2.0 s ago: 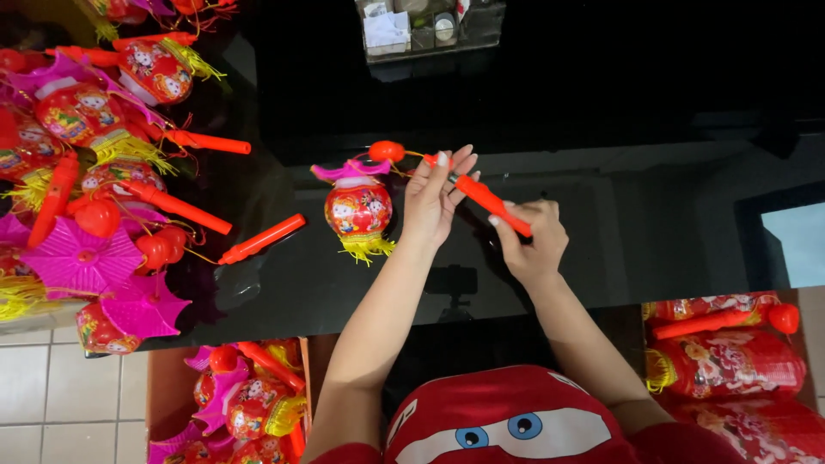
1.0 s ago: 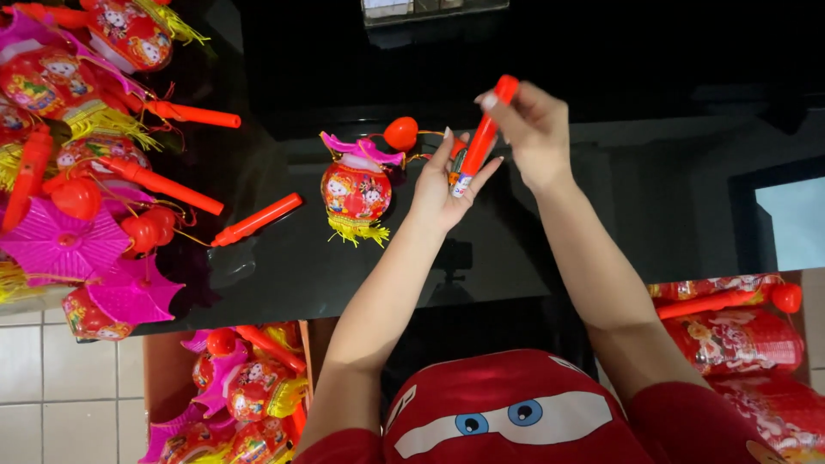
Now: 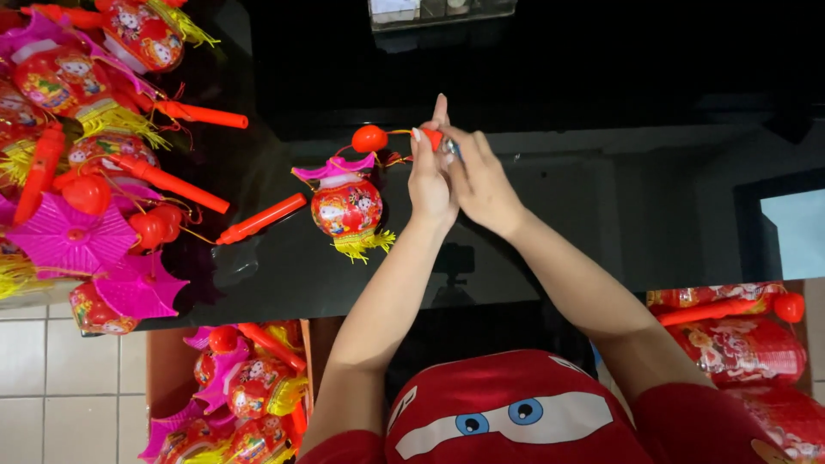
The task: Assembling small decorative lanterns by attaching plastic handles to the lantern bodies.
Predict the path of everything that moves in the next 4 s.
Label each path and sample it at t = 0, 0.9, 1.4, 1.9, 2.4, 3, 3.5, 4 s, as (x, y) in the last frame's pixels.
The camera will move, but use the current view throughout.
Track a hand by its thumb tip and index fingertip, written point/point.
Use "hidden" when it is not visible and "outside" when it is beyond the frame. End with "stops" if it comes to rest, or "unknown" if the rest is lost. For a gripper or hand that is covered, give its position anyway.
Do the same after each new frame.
red plastic handle tube: (482, 171) (464, 182) (476, 148) (455, 153) stops
pair of AA batteries: (450, 148) (472, 132) (442, 162) stops
left hand: (415, 128)/(437, 120) (412, 121)/(420, 111) (404, 120)/(416, 109) (394, 121)/(405, 108) (397, 122)/(405, 111) (397, 121)/(404, 116) (397, 122)/(403, 114) (387, 122)/(397, 116)
right hand: (452, 156)/(442, 126) (450, 173)/(467, 151) (471, 156)/(483, 144) (454, 167)/(452, 164) (458, 162)/(460, 143) (462, 167)/(460, 147) (458, 167)/(464, 148) (456, 164)/(465, 151)

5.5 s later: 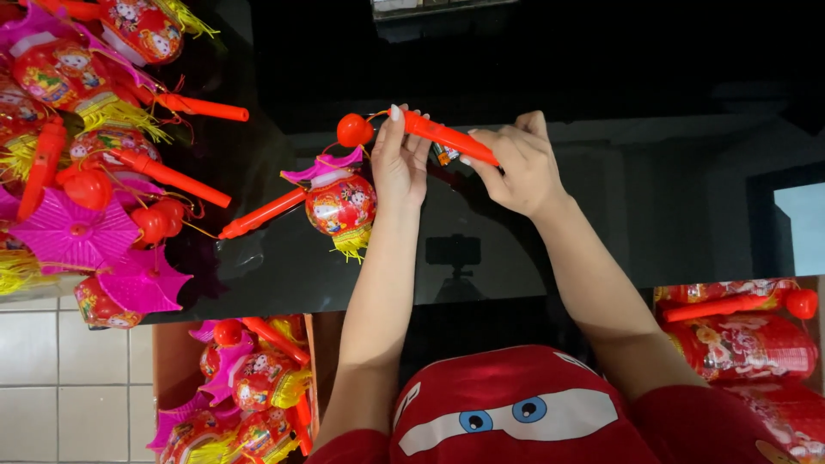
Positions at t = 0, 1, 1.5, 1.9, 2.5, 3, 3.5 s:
red lantern with pink canopy and yellow tassel: (340, 201) (338, 200) (337, 199) (337, 199) (334, 195) (339, 191) (378, 193)
red plastic handle tube: (464, 144) (460, 140) (462, 138) (463, 143) (463, 149) (470, 157) (485, 178)
left hand: (394, 113)/(402, 110) (395, 113)/(401, 99) (395, 112)/(399, 96) (410, 117)/(409, 95) (420, 126)/(418, 99) (439, 144)/(435, 117) (420, 236)/(332, 163)
right hand: (463, 155)/(470, 138) (462, 156)/(471, 135) (467, 150)/(477, 140) (464, 157)/(466, 140) (463, 156)/(478, 155) (476, 157)/(468, 154) (490, 167)/(472, 162)

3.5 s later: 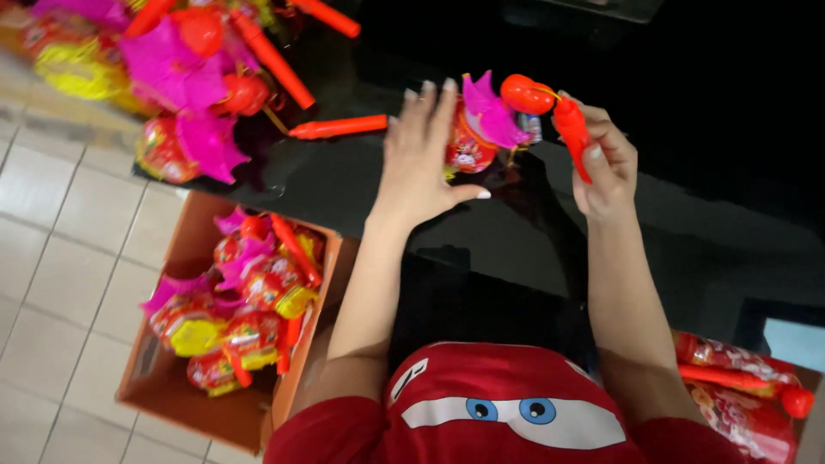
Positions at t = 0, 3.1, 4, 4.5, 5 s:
red lantern with pink canopy and yellow tassel: (474, 135) hidden (216, 322) stops
red plastic handle tube: (581, 155) hidden (272, 306) stops
red lantern with pink canopy and red handle: hidden hidden (600, 120) (602, 149) (597, 173)
right hand: (594, 144)/(573, 137) (487, 157)/(548, 82) (616, 171)/(635, 147) (654, 176)/(649, 138) (624, 186)/(624, 175)

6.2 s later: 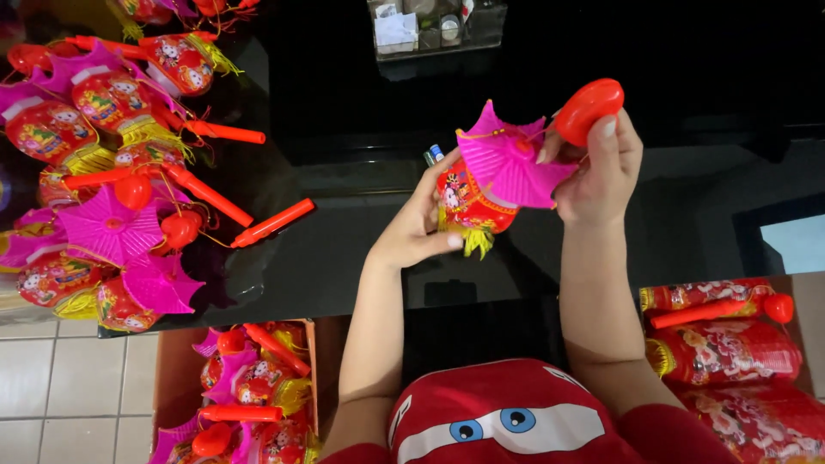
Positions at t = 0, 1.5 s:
left hand: (469, 246)/(459, 150) (403, 153)/(403, 146)
right hand: (616, 116)/(573, 110) (566, 153)/(548, 151)

